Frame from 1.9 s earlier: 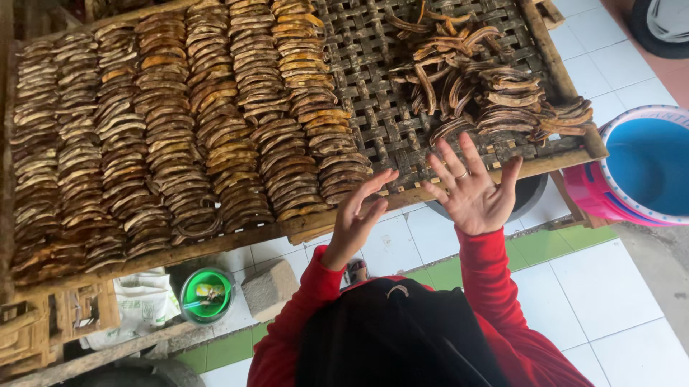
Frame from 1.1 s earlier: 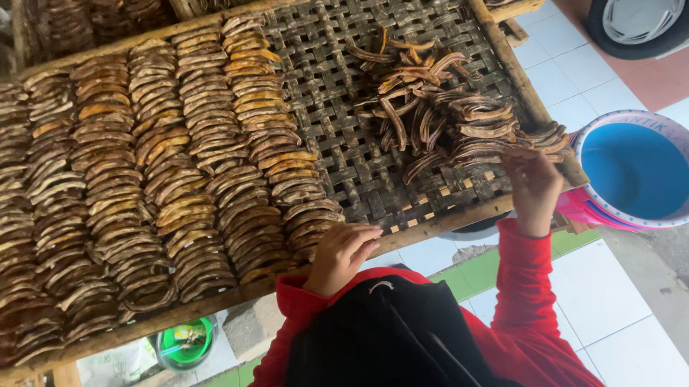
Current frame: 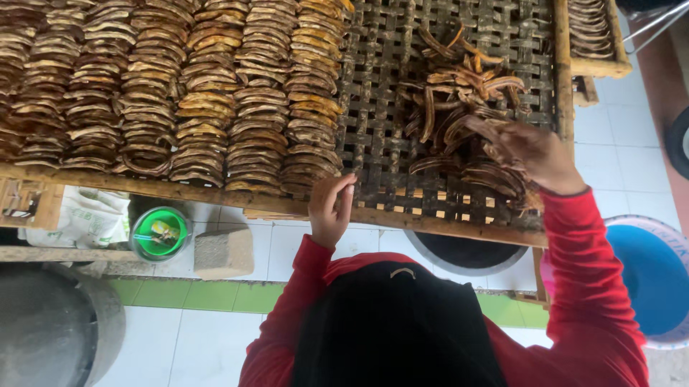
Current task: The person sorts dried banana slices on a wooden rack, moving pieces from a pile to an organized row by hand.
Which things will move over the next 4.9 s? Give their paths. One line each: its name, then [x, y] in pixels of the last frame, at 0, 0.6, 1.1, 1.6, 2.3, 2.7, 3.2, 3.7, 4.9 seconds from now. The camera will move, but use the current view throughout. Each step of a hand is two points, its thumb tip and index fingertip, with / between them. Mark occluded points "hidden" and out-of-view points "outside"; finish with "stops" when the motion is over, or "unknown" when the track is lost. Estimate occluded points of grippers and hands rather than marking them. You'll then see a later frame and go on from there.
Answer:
dried banana slice: [490, 133] [413, 166] [350, 187] [357, 189] [348, 191] stops
dried banana slice: hidden hidden hidden hidden [387, 119] [362, 174] [359, 187] stops
dried banana slice: [433, 163] [433, 163] [433, 163] [433, 163] [433, 163] [433, 163] [433, 163] [433, 142] [367, 173]
left hand: [350, 187]/[352, 178] [326, 186]/[323, 172] [342, 190]/[342, 177] [349, 192]/[352, 188] [335, 182]/[341, 170] [340, 183]/[340, 173] [349, 186]/[348, 186] [337, 176]/[339, 169] [350, 171]/[352, 170]
right hand: [505, 140]/[495, 140] [424, 169]/[425, 163] [395, 201]/[398, 181] [394, 199]/[388, 188] [405, 120]/[406, 116] [379, 174]/[375, 167] [392, 200]/[390, 187] [436, 139]/[433, 138] [404, 182]/[406, 172]

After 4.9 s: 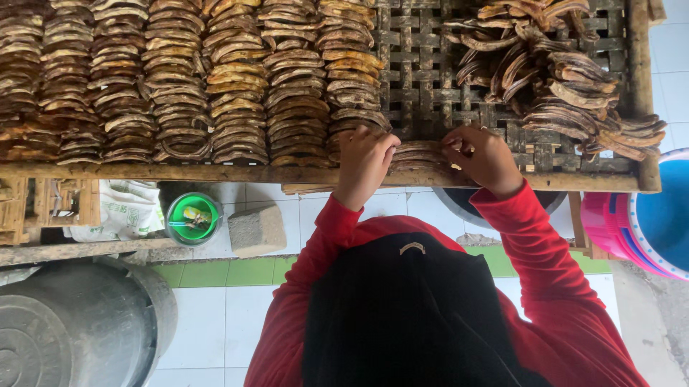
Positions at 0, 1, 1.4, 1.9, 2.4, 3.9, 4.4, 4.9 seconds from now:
small bunch of dried banana slices: hidden [467, 84] [422, 126] [422, 132] stops
dried banana slice: hidden hidden hidden hidden [490, 88] [421, 122] stops
dried banana slice: hidden hidden hidden hidden hidden hidden [476, 56] [422, 83]
left hand: [393, 146]/[396, 144] [388, 137]/[386, 124] [395, 140]/[390, 122] [394, 143]/[393, 125] [389, 143]/[393, 125] [390, 153]/[381, 135] [384, 148]/[377, 132] [376, 143]/[372, 130]
right hand: [446, 151]/[448, 140] [513, 76]/[504, 66] [463, 124]/[453, 111] [459, 133]/[446, 122] [488, 99]/[481, 93] [459, 132]/[455, 121] [484, 52]/[485, 50] [469, 85]/[464, 79]

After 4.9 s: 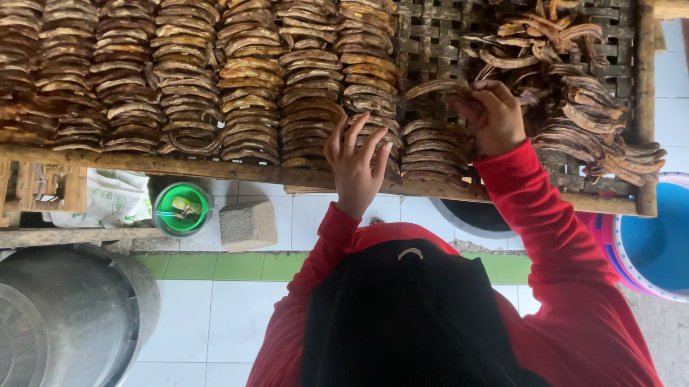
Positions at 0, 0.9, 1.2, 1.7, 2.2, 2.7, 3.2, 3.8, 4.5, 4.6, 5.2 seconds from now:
dried banana slice: [437, 87] [431, 116] [444, 112] stops
dried banana slice: hidden hidden hidden hidden hidden [551, 31] [456, 76] [453, 81] [435, 100] [434, 99] [442, 93]
left hand: [388, 145]/[384, 132] [386, 145]/[381, 133] [386, 146]/[383, 134] [385, 144]/[384, 133] [386, 149]/[383, 139] [393, 169]/[395, 153] [418, 90]/[418, 78] [416, 101]/[420, 92] [406, 90]/[409, 91] [407, 95]/[410, 92] [422, 92]/[422, 84]
right hand: [482, 91]/[478, 85] [468, 122]/[461, 111] [514, 97]/[504, 84] [611, 36]/[595, 11] [511, 33]/[496, 14] [510, 45]/[518, 30] [472, 77]/[465, 74] [461, 94]/[462, 89] [452, 89]/[455, 83] [455, 89]/[455, 83] [470, 91]/[468, 84]

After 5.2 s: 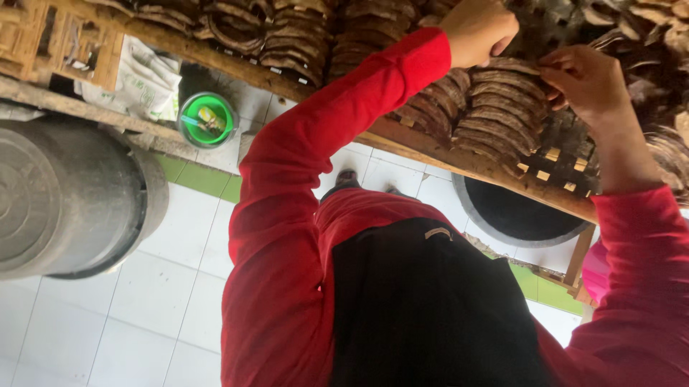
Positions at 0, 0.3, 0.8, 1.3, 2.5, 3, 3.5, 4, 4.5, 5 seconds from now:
dried banana slice: hidden hidden [646, 42] [634, 27] [512, 69] stops
dried banana slice: hidden hidden hidden hidden [580, 21] outside [513, 53] stops
dried banana slice: hidden hidden hidden hidden hidden hidden [579, 23] [577, 14] outside [510, 47]
left hand: [488, 58]/[490, 49] [480, 72]/[486, 68] [476, 63]/[479, 74] [489, 56]/[495, 51] [475, 61]/[478, 64] [485, 44]/[493, 31] [474, 73]/[481, 57] [479, 66]/[480, 58] [492, 34]/[498, 18] [477, 58]/[481, 50]
right hand: [546, 71]/[546, 63] [539, 87]/[538, 74] [615, 62]/[612, 54] [653, 26]/[669, 18] [569, 39]/[576, 35] [597, 1]/outside [538, 71]/[552, 70] [562, 47]/[572, 39] outside [533, 66]/[539, 55]

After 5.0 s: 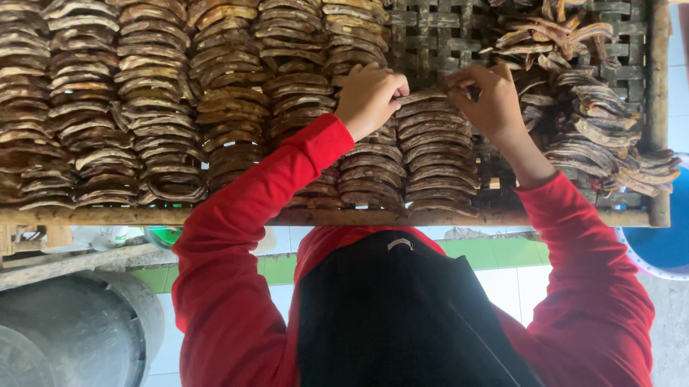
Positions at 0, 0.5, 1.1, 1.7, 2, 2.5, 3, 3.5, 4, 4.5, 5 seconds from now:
dried banana slice: hidden hidden [525, 86] [431, 71] [428, 79] [437, 87] stops
dried banana slice: hidden hidden hidden hidden hidden hidden [553, 36] [437, 58] [431, 69] stops
left hand: [400, 102]/[401, 94] [394, 97]/[401, 95] [402, 90]/[403, 84] [408, 78]/[405, 74] [403, 83]/[403, 77] [399, 80]/[402, 83] [403, 73]/[404, 71] [399, 55]/[397, 54] [395, 70]/[396, 63] [395, 71]/[392, 73] [394, 73]/[390, 61]
right hand: [451, 95]/[453, 85] [529, 77]/[520, 75] [524, 94]/[528, 77] [473, 58]/[472, 53] [463, 71]/[462, 67] [493, 52]/[491, 45] [568, 10]/outside [475, 48]/[477, 38] [467, 76]/[462, 63] [469, 81]/[461, 69] [524, 27]/[524, 9]

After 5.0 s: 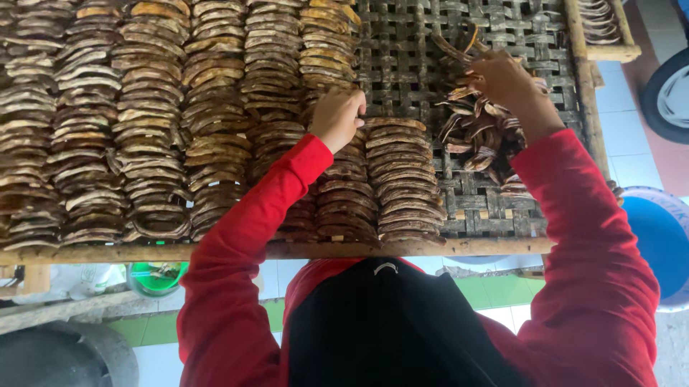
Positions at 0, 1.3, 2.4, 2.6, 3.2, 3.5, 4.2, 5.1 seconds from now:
dried banana slice: [474, 77] [390, 103] [393, 108] stops
dried banana slice: hidden hidden [435, 75] [446, 65] [439, 69] [400, 103] [338, 79] [344, 89]
dried banana slice: hidden hidden hidden hidden [453, 31] [447, 48] [437, 80] [389, 96]
left hand: [362, 120]/[358, 110] [367, 100]/[367, 96] [362, 93]/[366, 89] [373, 89]/[374, 82] [442, 82]/[439, 70] [408, 96]/[407, 95] [342, 75]/[343, 89] [356, 97]/[349, 94]
right hand: [470, 81]/[468, 67] [412, 102]/[412, 93] [444, 60]/[439, 54] [449, 45]/[439, 42] [458, 32]/[451, 14] unknown

